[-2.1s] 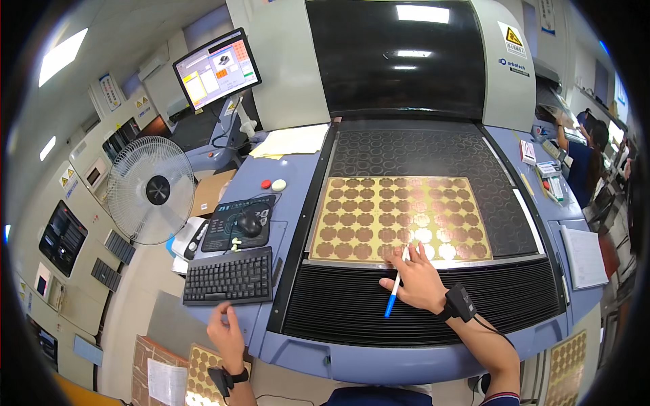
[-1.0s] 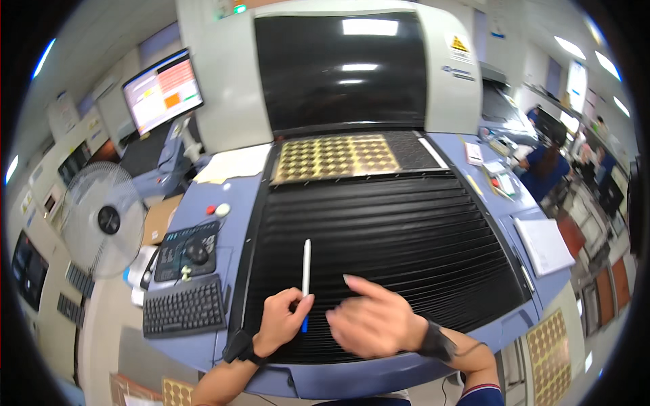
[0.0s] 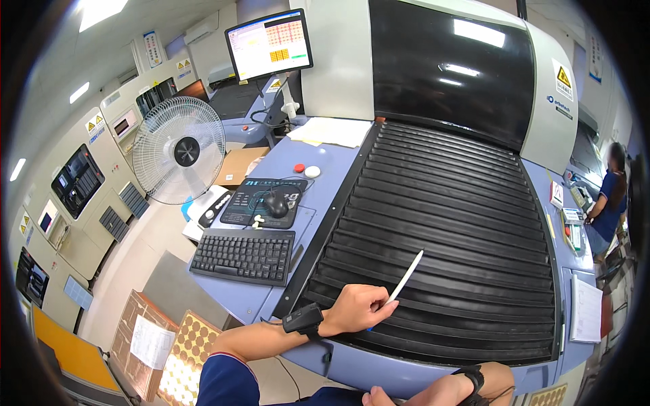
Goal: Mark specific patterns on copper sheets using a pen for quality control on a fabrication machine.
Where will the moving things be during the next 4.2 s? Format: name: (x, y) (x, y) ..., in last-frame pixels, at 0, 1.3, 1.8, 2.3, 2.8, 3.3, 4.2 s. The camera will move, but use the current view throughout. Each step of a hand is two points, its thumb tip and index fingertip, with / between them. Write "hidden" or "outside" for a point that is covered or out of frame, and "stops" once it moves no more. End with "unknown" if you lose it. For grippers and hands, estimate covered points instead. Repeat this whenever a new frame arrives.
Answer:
white pen with blue cap: (397, 290) (398, 293) (403, 298) (402, 297) (408, 288) (424, 306) (444, 294)
left hand: (396, 303)/(377, 308) (396, 308)/(378, 312) (398, 313)/(382, 316) (396, 313)/(379, 316) (402, 307)/(385, 309) (409, 323)/(397, 319) (421, 319)/(413, 310)
right hand: outside outside/(379, 394) outside outside (390, 343)/(382, 342) (418, 307)/(415, 289) (434, 292)/(435, 280)

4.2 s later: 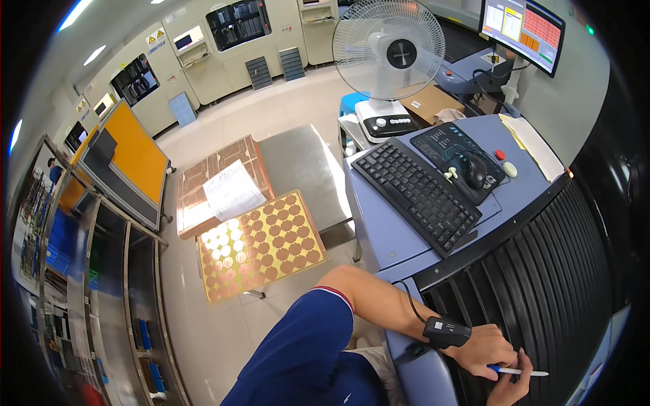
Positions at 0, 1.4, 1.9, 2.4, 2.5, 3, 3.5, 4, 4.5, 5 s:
white pen with blue cap: (518, 371) (546, 382) (532, 374) (543, 381) (565, 392) (558, 383) (519, 372) (500, 368) (502, 361) (504, 368)
yellow sheet with copper circles: hidden (543, 298) (545, 300) (564, 292) (587, 331) (567, 329) (559, 310) (555, 315) (557, 319) (558, 314)
left hand: (492, 377)/(495, 364) (511, 289)/(522, 256) (504, 295)/(511, 265) (540, 277)/(545, 250) (536, 300)/(548, 268) (504, 353)/(542, 325) (502, 300)/(511, 265) (494, 283)/(492, 260) (409, 199)/(401, 173) (485, 303)/(493, 288)
right hand: (511, 362)/(521, 353) (547, 373)/(561, 364) (527, 365)/(540, 359) (554, 370)/(561, 364) (575, 381)/(580, 370) (562, 356)/(564, 347) (526, 353)/(539, 346) (500, 353)/(523, 342) (499, 350)/(518, 343) (507, 354)/(524, 346)

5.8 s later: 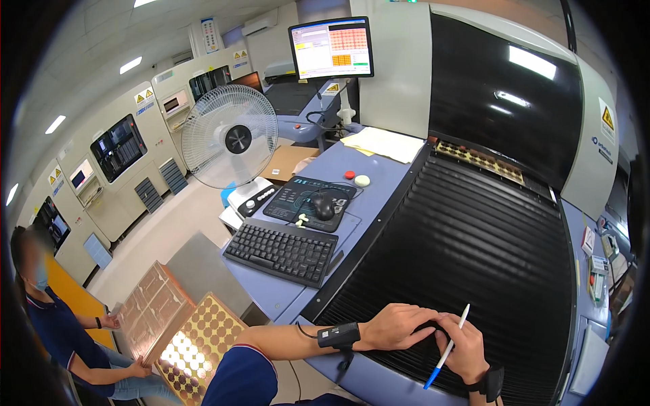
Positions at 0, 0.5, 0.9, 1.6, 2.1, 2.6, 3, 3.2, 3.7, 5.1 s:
white pen with blue cap: (449, 347) (445, 348) (441, 348) (420, 338) (419, 339) (418, 339) (418, 339) (419, 339) (418, 337) (428, 319)
left hand: (432, 332)/(435, 318) (427, 330)/(432, 320) (425, 329)/(430, 320) (416, 321)/(421, 314) (416, 322)/(418, 316) (415, 323)/(417, 317) (415, 323)/(417, 316) (414, 322)/(416, 316) (413, 321)/(415, 315) (406, 302)/(404, 296)
right hand: (438, 334)/(440, 321) (434, 334)/(436, 325) (429, 337)/(434, 324) (414, 328)/(421, 324) (413, 329)/(422, 328) (412, 328)/(422, 327) (413, 328)/(422, 326) (413, 328)/(423, 326) (413, 327)/(422, 326) (418, 319)/(426, 316)

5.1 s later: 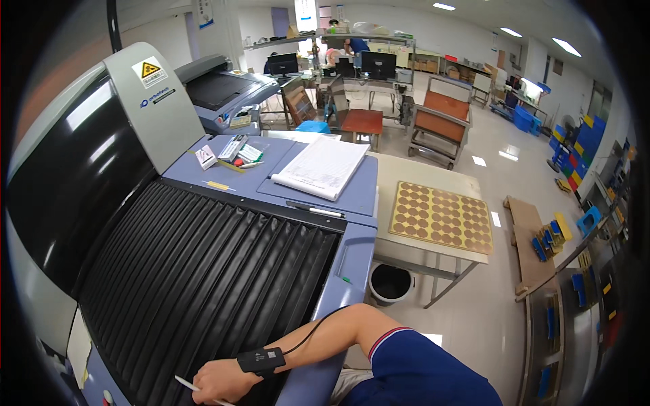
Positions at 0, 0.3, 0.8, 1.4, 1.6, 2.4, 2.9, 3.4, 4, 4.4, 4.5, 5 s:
white pen with blue cap: (211, 397) (217, 390) (210, 366) (218, 346) (209, 336) (299, 344) (301, 354) (302, 348) (302, 353) (302, 352) (307, 338) (315, 300)
yellow sheet with copper circles: hidden hidden (107, 285) (154, 341) (150, 347) outside hidden hidden hidden outside outside hidden
right hand: outside/(208, 399) (206, 394)/(202, 387) (194, 368)/(188, 362) (198, 348)/(188, 332) (207, 351)/(191, 331) (272, 362)/(265, 357) (276, 377)/(273, 373) (281, 377)/(280, 375) (282, 381)/(281, 378) (283, 376)/(284, 375) (285, 369)/(287, 367) (298, 319)/(298, 320)

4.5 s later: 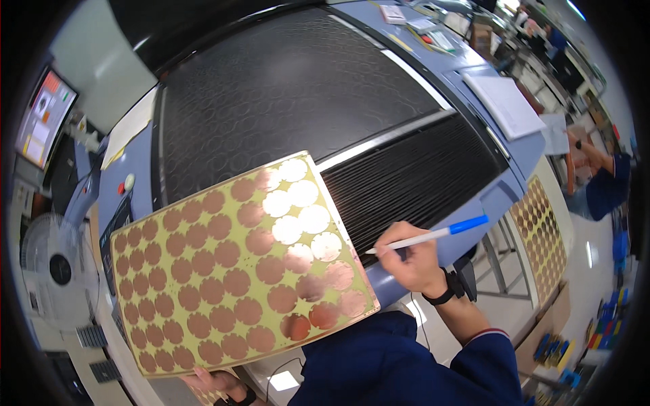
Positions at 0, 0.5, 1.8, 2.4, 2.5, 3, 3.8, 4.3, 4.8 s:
white pen with blue cap: (427, 236) (452, 208) (518, 273) (548, 281) (574, 286) (588, 323) (434, 299) (514, 256) (491, 254)
yellow sheet with copper circles: (234, 274) outside hidden hidden hidden hidden hidden outside outside
yellow sheet with copper circles: (540, 235) hidden (540, 234) (547, 230) (596, 215) (618, 141) (469, 32) (356, 54) outside
left hand: (192, 364)/(167, 353) outside (195, 339)/(201, 340) (172, 335)/(180, 336) (171, 328)/(180, 329) (165, 336)/(176, 336) (167, 311)/(177, 308) (182, 333)/(193, 334) (179, 330)/(192, 331)
right hand: (377, 251)/(380, 251) (420, 211)/(417, 212) (509, 271)/(529, 265) (551, 274)/(554, 270) (583, 272)/(584, 271) (604, 264)/(610, 252) (406, 219)/(395, 232) (486, 219)/(484, 190) (453, 203)/(444, 194)

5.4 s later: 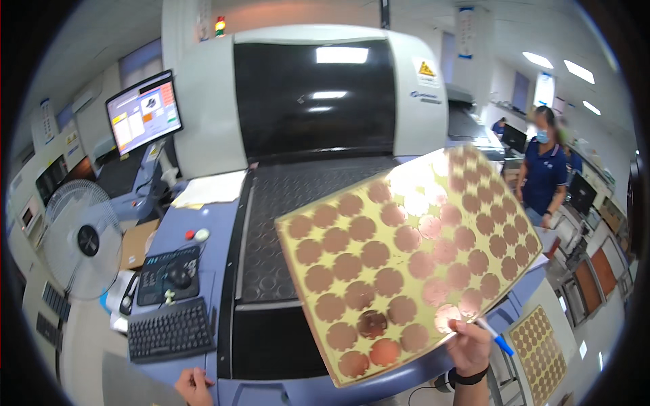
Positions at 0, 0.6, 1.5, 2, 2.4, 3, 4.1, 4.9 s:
white pen with blue cap: (495, 336) (390, 297) (328, 317) (362, 303) (365, 309) (359, 312) (396, 277) (382, 288)
yellow sheet with copper circles: (411, 259) (346, 239) (322, 254) (322, 253) (321, 254) (323, 255) (330, 244) (333, 250)
left hand: (195, 366)/(202, 373) (193, 367)/(202, 374) (196, 364)/(200, 367) (269, 321)/(251, 300) (264, 317)/(250, 300) (174, 351)/(154, 342) (239, 270)/(247, 258) (277, 307)/(271, 288)
right hand: (459, 321)/(457, 297) (352, 277)/(375, 234) (314, 317)/(316, 290) (350, 300)/(361, 272) (356, 305)/(365, 287) (350, 309)/(363, 285) (386, 260)/(380, 252) (371, 286)/(373, 272)

